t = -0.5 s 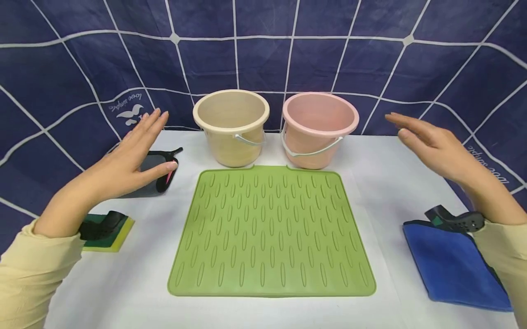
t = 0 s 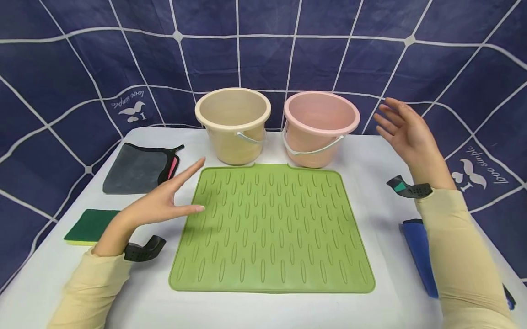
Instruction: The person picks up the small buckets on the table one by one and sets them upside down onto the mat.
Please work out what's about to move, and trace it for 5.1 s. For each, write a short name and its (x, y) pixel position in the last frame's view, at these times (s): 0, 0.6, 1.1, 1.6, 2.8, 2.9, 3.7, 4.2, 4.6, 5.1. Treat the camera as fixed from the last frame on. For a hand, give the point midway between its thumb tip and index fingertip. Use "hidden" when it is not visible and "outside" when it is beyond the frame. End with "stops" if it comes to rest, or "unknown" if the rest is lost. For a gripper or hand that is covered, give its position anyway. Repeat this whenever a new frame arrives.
pink plastic bucket: (319, 129) (319, 129) (318, 129) (322, 125) (344, 150) (348, 157) (345, 183) (340, 188) (336, 187) (319, 168)
left hand: (197, 185) (210, 218) unknown
right hand: (391, 99) (362, 106) (354, 113) (361, 118) (402, 142) (408, 149) (407, 183) (405, 190) (401, 191) (406, 166)

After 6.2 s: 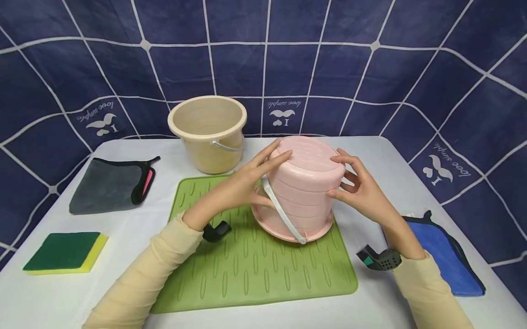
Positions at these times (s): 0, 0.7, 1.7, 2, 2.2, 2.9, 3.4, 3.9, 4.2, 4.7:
cream plastic bucket: (210, 133) (210, 133) (210, 133) (210, 133) (210, 133) (210, 135) (203, 133) (195, 136) (184, 138) (168, 155)
left hand: (281, 183) (280, 176) (257, 166) (224, 143) (175, 99) (172, 119) (163, 130) (147, 142) (133, 144) (103, 162)
right hand: (329, 176) (327, 182) (322, 185) (322, 185) (322, 182) (262, 212) (209, 251) (214, 266) (210, 230) (241, 151)

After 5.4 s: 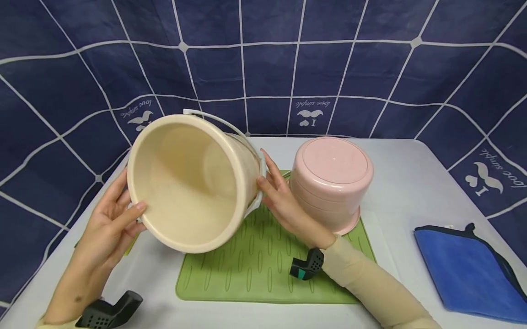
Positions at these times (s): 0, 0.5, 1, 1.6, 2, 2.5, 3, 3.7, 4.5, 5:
cream plastic bucket: (196, 181) (203, 188) (200, 217) (209, 227) (216, 228) (221, 229) (218, 221) (218, 183) (219, 190) (220, 191)
left hand: (132, 185) (119, 181) unknown
right hand: (260, 162) (262, 169) (260, 177) (258, 192) (260, 190) (255, 176) (261, 168) (247, 160) (244, 167) (246, 161)

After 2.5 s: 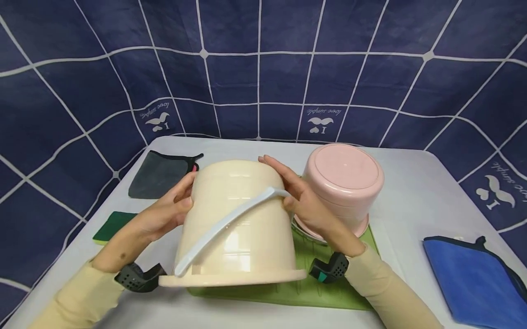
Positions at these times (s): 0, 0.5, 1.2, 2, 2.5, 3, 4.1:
cream plastic bucket: (236, 225) (235, 217) (234, 182) (234, 189) stops
left hand: (198, 185) (192, 190) (217, 189) (222, 198) (224, 202) (197, 184) (198, 186)
right hand: (273, 175) (279, 168) (263, 161) (259, 168) (261, 162) stops

